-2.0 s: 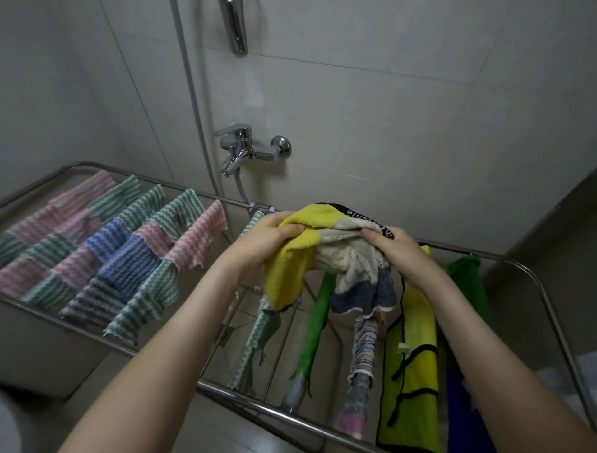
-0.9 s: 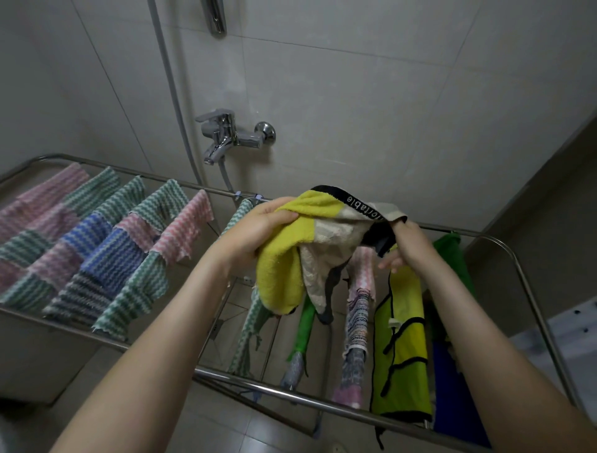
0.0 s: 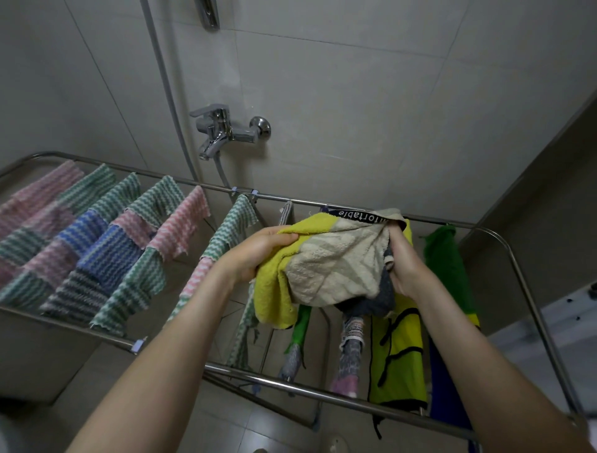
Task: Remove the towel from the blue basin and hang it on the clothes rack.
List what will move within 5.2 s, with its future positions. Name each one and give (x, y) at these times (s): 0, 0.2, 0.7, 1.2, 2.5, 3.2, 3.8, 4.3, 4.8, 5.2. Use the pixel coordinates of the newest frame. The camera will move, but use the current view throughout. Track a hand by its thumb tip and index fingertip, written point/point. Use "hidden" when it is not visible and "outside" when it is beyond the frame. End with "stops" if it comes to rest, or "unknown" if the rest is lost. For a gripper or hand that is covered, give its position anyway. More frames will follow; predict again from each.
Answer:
yellow, cream and grey towel: (328, 262) (329, 265) (322, 279) (321, 277) (323, 265) (315, 268) (314, 265) (316, 263) (312, 269) (313, 264)
left hand: (297, 238)/(312, 234) (304, 239)/(317, 241) (298, 262)/(303, 250) (301, 236)/(295, 240) (306, 234)/(301, 223) (293, 284)/(302, 284) (304, 276)/(299, 280) (300, 293)/(302, 279) (306, 302)/(300, 301) (313, 293)/(305, 289)
right hand: (380, 216)/(354, 228) (380, 222)/(353, 236) (340, 271)/(343, 254) (351, 242)/(352, 243) (343, 231)/(351, 226) (325, 298)/(326, 292) (303, 301)/(318, 291) (335, 287)/(333, 278) (324, 313)/(318, 284) (312, 300)/(317, 290)

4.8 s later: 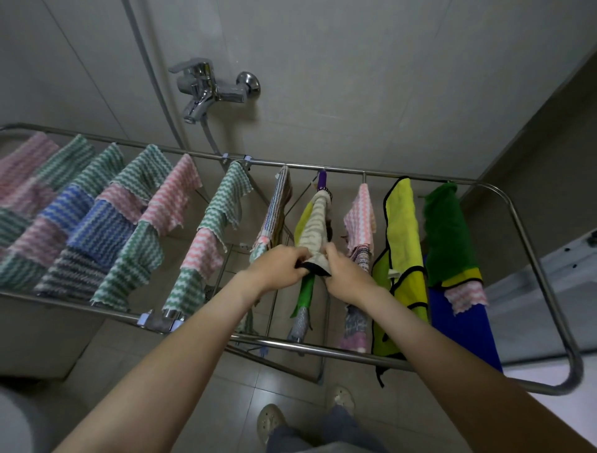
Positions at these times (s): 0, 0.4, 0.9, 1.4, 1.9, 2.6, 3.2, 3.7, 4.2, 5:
yellow, cream and grey towel: (314, 234) (315, 228) (313, 232) (310, 254) (310, 254) (313, 247) (314, 233) (313, 244) (311, 240) hidden
left hand: (310, 266)/(304, 266) (318, 257)/(309, 253) (313, 266)/(310, 255) (298, 269)/(290, 276) (296, 197)/(304, 197) (314, 194)/(314, 191) (309, 168)/(304, 175) (319, 194)/(319, 196) (302, 195)/(299, 191) outside
right hand: (329, 277)/(321, 249) (316, 264)/(321, 254) (342, 276)/(327, 255) (335, 288)/(325, 280) (339, 196)/(333, 193) (324, 195)/(329, 191) (335, 173)/(336, 173) (323, 191)/(325, 189) (315, 193)/(316, 189) outside

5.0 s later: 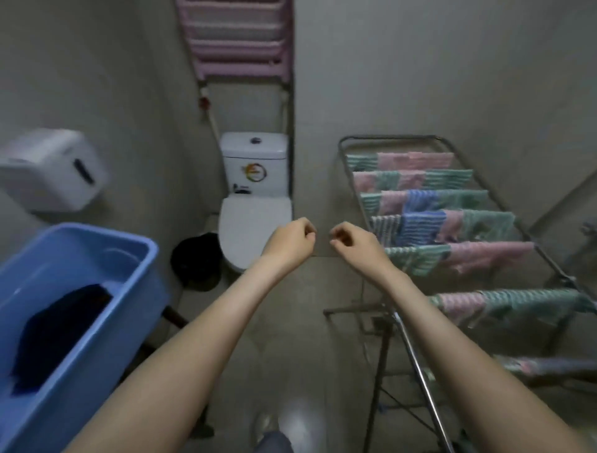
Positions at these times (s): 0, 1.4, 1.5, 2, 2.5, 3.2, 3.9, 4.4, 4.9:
pink towel with dark grey back: (58, 334) (73, 335) (61, 326) outside outside (147, 99) (375, 121) (397, 130) (430, 129)
left hand: (309, 231)/(314, 230) (26, 346)/(1, 361) (16, 333)/(4, 342) outside outside (179, 107)/(184, 99) (342, 104)/(355, 97) (391, 108)/(408, 96) (398, 107)/(420, 92)
right hand: (334, 243)/(330, 238) (22, 330)/(9, 329) (3, 316)/outside outside outside (206, 113)/(193, 103) (391, 165)/(388, 156) (406, 172)/(389, 174) (490, 158)/(493, 146)

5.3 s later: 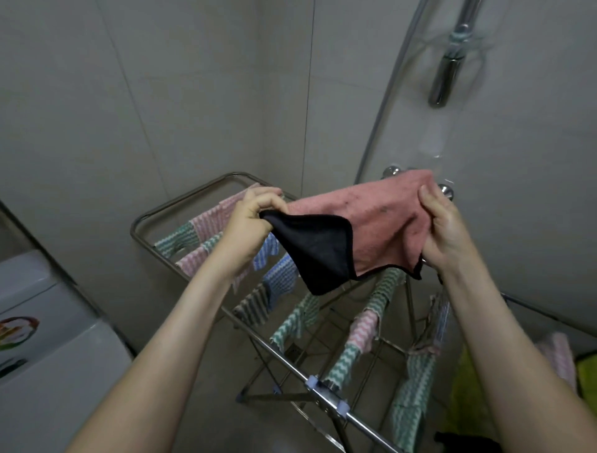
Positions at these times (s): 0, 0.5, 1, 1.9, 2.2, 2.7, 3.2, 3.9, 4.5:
pink towel with dark grey back: (354, 229) (358, 238) (356, 216) (328, 256) (313, 231) (298, 262) (324, 243) (343, 262) (338, 271)
left hand: (281, 226)/(296, 215) (287, 254)/(301, 249) (310, 242)/(328, 260) (280, 218)/(297, 217) (253, 248)/(268, 243) (265, 227)/(278, 229) (293, 216)/(304, 218) (317, 256)/(326, 255) (318, 273)/(327, 271)
right hand: (414, 188)/(408, 173) (394, 172)/(392, 155) (379, 169)/(377, 158) (380, 228)/(360, 222) (369, 194)/(341, 196) (358, 182)/(345, 188) (376, 191)/(373, 180) (380, 220)/(380, 204) (384, 226)/(376, 219)

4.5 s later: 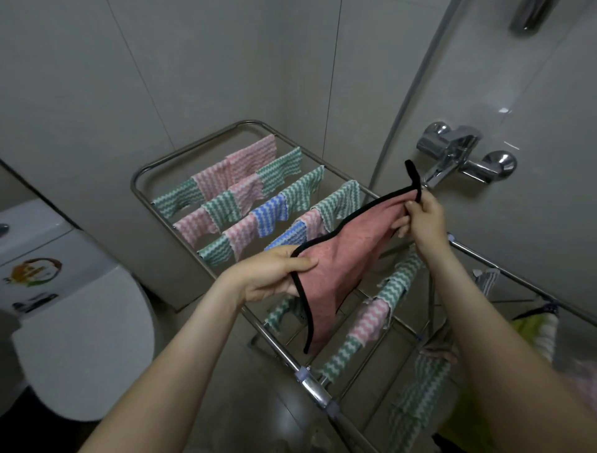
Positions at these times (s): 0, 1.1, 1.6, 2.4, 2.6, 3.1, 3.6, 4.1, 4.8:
pink towel with dark grey back: (345, 257) (342, 234) (328, 251) (330, 252) (331, 253) (339, 237) (330, 243) (344, 238) (340, 246)
left hand: (317, 262)/(329, 261) (297, 235)/(301, 240) (291, 263)/(288, 268) (288, 263)/(292, 264) (288, 262)/(293, 264) (286, 249)/(291, 252) (287, 261)/(288, 262) (325, 259)/(321, 262) (325, 252)/(319, 260)
right hand: (412, 205)/(403, 194) (389, 189)/(386, 185) (373, 225)/(378, 208) (368, 233)/(370, 229) (368, 232)/(365, 226) (367, 205)/(370, 204) (358, 221)/(360, 200) (364, 219)/(369, 226) (350, 225)/(369, 211)

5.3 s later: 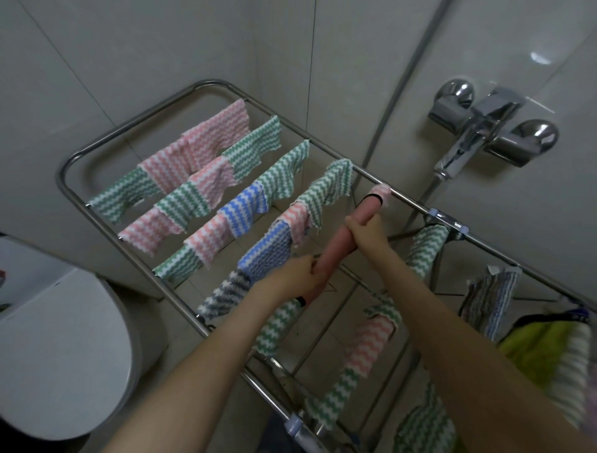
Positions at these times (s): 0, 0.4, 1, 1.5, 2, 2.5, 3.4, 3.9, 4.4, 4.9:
pink towel with dark grey back: (338, 248) (333, 296) stops
purple towel with black trim: hidden hidden outside outside outside outside outside outside (248, 289) (280, 222)
left hand: (325, 270)/(317, 268) (286, 257)/(279, 246) outside outside unknown
right hand: (344, 218)/(366, 217) (302, 232)/(313, 205) (17, 421)/(19, 402) outside outside unknown

